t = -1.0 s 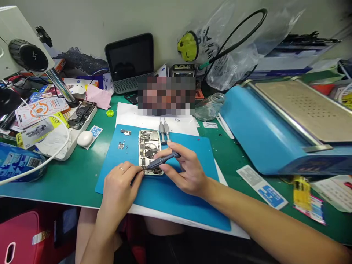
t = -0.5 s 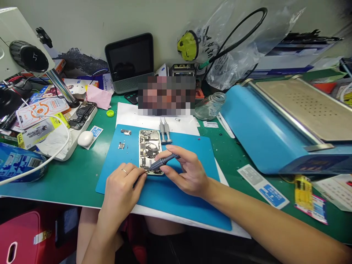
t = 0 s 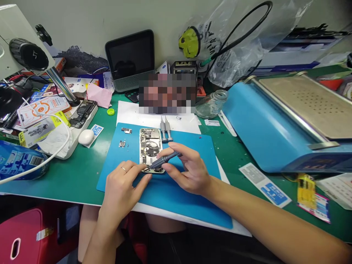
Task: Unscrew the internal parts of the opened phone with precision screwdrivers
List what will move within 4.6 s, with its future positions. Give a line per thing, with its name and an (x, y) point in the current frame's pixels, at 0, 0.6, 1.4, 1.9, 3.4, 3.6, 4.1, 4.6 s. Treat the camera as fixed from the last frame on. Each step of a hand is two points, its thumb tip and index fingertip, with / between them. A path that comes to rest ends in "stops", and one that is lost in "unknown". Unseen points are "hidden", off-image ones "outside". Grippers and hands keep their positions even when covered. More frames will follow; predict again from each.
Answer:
dark grey precision screwdriver: (163, 160) (165, 157) (163, 159) (163, 159) (163, 162) (163, 162) (166, 157) (175, 143)
right hand: (163, 167)/(169, 145) (166, 163)/(174, 141) (165, 165)/(171, 144) (163, 166)/(170, 145) (164, 168)/(172, 147) (163, 168)/(170, 148) (166, 163)/(177, 137) (175, 148)/(187, 125)

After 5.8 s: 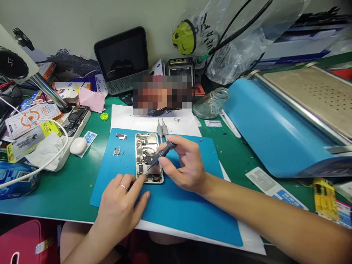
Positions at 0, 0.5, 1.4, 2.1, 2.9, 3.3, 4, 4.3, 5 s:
dark grey precision screwdriver: (161, 155) (159, 153) (159, 154) (158, 159) (153, 165) (150, 167) (147, 170) stops
right hand: (160, 160)/(166, 138) (160, 157)/(165, 136) (160, 159)/(164, 137) (160, 163)/(164, 145) (156, 170)/(153, 157) (155, 171)/(151, 159) (156, 176)/(146, 165) (157, 176)/(146, 166) (156, 178)/(145, 171)

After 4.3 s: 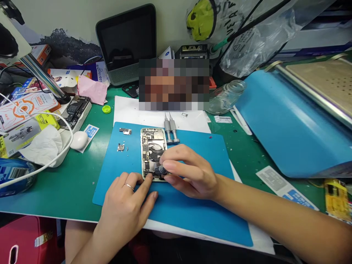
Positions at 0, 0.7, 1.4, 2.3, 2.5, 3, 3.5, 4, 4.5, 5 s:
right hand: (168, 175)/(161, 166) (167, 178)/(158, 171) (170, 176)/(160, 172) (169, 176)/(159, 174) (168, 176)/(160, 177) (167, 179)/(159, 176) (165, 180)/(159, 176) (164, 177)/(158, 172) (162, 178)/(159, 171) (165, 175)/(165, 165)

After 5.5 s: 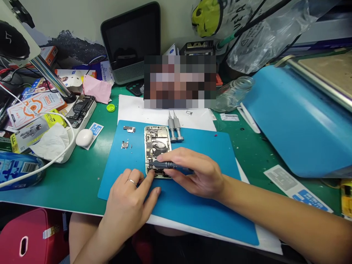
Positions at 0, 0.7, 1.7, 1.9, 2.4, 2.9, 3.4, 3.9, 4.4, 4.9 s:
dark grey precision screwdriver: (164, 166) (157, 161) (166, 153) (175, 146) (172, 150) (169, 155) stops
left hand: (156, 187)/(155, 170) (158, 188)/(155, 172) (155, 181)/(153, 169) (148, 172)/(146, 168) (147, 172)/(145, 164) (148, 172)/(148, 168) (149, 174)/(149, 173) stops
right hand: (167, 171)/(168, 159) (161, 168)/(160, 169) (167, 159)/(167, 148) (175, 152)/(183, 135) (174, 152)/(178, 131) (172, 157)/(172, 138) (170, 158)/(171, 140) stops

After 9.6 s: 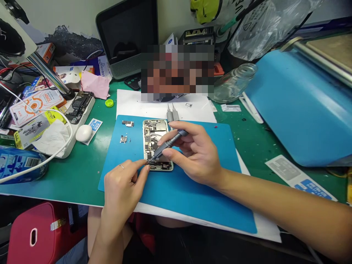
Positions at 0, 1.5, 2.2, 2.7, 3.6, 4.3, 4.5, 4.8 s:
dark grey precision screwdriver: (166, 146) (165, 148) (168, 137) (160, 137) (158, 137) (153, 147) stops
left hand: (147, 166)/(148, 163) (148, 167)/(149, 165) (144, 175)/(146, 169) (150, 176)/(149, 165) (152, 176)/(150, 163) stops
right hand: (164, 152)/(168, 128) (161, 155)/(165, 129) (166, 141)/(180, 106) (159, 142)/(165, 114) (156, 147)/(162, 121) (153, 156)/(154, 133) (152, 157)/(150, 136) (152, 156)/(150, 135)

